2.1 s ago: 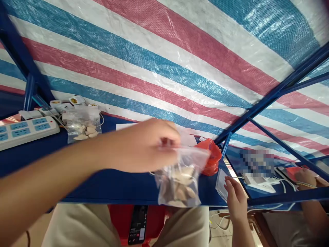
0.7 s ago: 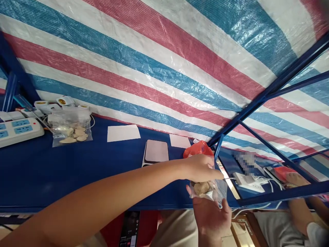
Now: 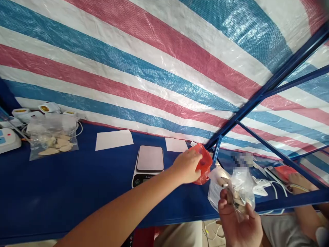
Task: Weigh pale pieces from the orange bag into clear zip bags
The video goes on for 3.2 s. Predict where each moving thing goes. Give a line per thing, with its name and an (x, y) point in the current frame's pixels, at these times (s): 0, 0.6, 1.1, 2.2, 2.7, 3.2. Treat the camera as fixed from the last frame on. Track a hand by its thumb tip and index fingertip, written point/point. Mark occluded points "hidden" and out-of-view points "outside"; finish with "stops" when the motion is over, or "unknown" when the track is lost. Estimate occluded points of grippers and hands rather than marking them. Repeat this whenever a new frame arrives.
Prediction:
clear zip bag for pale pieces: (241, 192) (207, 166) (205, 161) (197, 160) (195, 162) (192, 160)
orange plastic bag: (203, 163) (194, 165) stops
left hand: (198, 167)/(201, 159) (185, 155)/(186, 158) (190, 160)/(189, 161) (189, 171)/(188, 155) (191, 175)/(193, 160) (191, 177)/(195, 162)
right hand: (244, 198)/(234, 187) (213, 166)/(211, 165) (203, 164)/(208, 162) (199, 158)/(202, 161) (205, 160)/(205, 161) unknown

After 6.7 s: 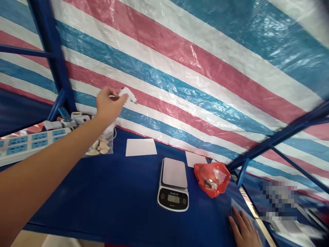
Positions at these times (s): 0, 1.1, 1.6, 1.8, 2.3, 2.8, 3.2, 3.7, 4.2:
clear zip bag for pale pieces: (212, 179) (212, 179) (212, 179) (212, 179) (212, 179) (214, 172) (213, 175) (227, 168) hidden
stack of empty clear zip bags: (246, 218) (257, 236) (250, 231) (251, 232) (249, 233) (234, 227) stops
small white and yellow label roll: (126, 95) outside (255, 221) (249, 217) hidden hidden hidden hidden hidden
left hand: (127, 95)/(117, 97) (244, 232)/(242, 220) (239, 230)/(241, 220) (239, 229)/(241, 221) (234, 239)/(236, 229) (203, 187)/(202, 181) (205, 185)/(205, 172) (204, 184)/(206, 170) (204, 184)/(207, 181)
right hand: (233, 226)/(229, 216) outside (253, 220)/(254, 213) (248, 217)/(253, 210) (235, 195)/(235, 192) (224, 168)/(223, 171) (224, 165)/(224, 168) (247, 169)/(251, 174) unknown

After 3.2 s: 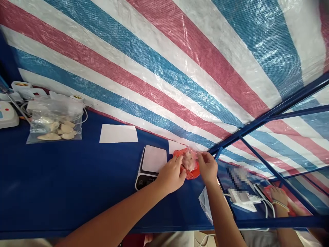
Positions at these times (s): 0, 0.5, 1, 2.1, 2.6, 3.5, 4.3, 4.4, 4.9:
clear zip bag for pale pieces: (191, 161) (204, 153) hidden (202, 198) stops
clear zip bag for pale pieces: hidden hidden (189, 164) (189, 163) (187, 165) (185, 167) (187, 164) (191, 160) (196, 156)
left hand: (183, 170)/(184, 159) (182, 169)/(185, 157) (182, 170)/(185, 167) (183, 164)/(185, 165) (180, 161)/(184, 158) (179, 163)/(180, 166) (178, 163)/(180, 163) (179, 162)/(181, 163) (183, 163)/(186, 159)
right hand: (201, 152)/(202, 155) (220, 155)/(222, 159) unknown

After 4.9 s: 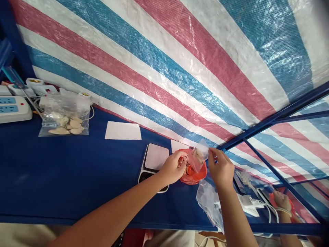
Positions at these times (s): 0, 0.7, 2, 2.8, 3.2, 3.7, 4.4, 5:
clear zip bag for pale pieces: (199, 155) (203, 152) (209, 213) (194, 204) (196, 204) (191, 213) stops
stack of empty clear zip bags: (210, 204) (210, 204) (210, 204) (222, 202) (229, 200) (222, 209) (212, 205) (212, 202)
left hand: (185, 161)/(188, 158) (183, 159)/(185, 154) (201, 213)/(196, 209) (184, 196)/(187, 192) (192, 195)/(194, 187) (202, 183)/(197, 191) (198, 181)/(190, 189) (196, 177)/(190, 187)
right hand: (207, 154)/(204, 152) (218, 149)/(218, 148) (227, 210)/(224, 208) unknown

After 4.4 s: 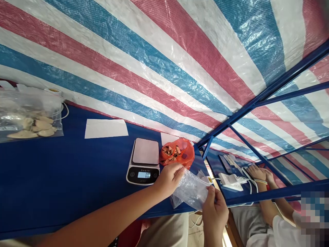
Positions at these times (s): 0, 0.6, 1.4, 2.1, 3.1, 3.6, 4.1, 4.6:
stack of empty clear zip bags: (192, 189) (191, 186) (190, 184) (191, 186) (186, 192) (194, 192) (199, 188) (202, 185)
left hand: (185, 168)/(178, 178) (183, 166)/(178, 175) (183, 162)/(178, 171) (181, 169)/(180, 173) (172, 190)/(174, 175) (181, 191)/(179, 187) (193, 179)/(186, 180) (194, 170)/(191, 173)
right hand: (210, 185)/(205, 189) (213, 188)/(201, 191) (202, 195)/(203, 186) (206, 198)/(206, 184) (187, 178)/(188, 176) (203, 181)/(200, 183) (213, 174)/(208, 175) (202, 182)/(204, 177)

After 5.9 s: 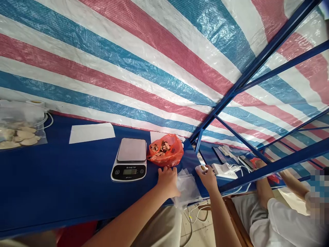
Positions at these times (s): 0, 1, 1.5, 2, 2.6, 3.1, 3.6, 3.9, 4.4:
stack of empty clear zip bags: (186, 188) (177, 178) (179, 174) (179, 171) (179, 180) (171, 181) stops
left hand: (178, 197)/(176, 175) (163, 178)/(163, 154) (165, 175)/(163, 151) (164, 174)/(166, 158) (168, 187)/(169, 164) (167, 184)/(171, 181) (166, 189)/(169, 178) (164, 190)/(169, 181) (167, 189)/(173, 181)
right hand: (199, 168)/(205, 166) (182, 178)/(184, 170) (183, 175)/(186, 167) (184, 174)/(187, 167) (190, 176)/(190, 169) (171, 182)/(171, 169) (178, 182)/(179, 169) (178, 181)/(178, 170) (198, 168)/(202, 163)

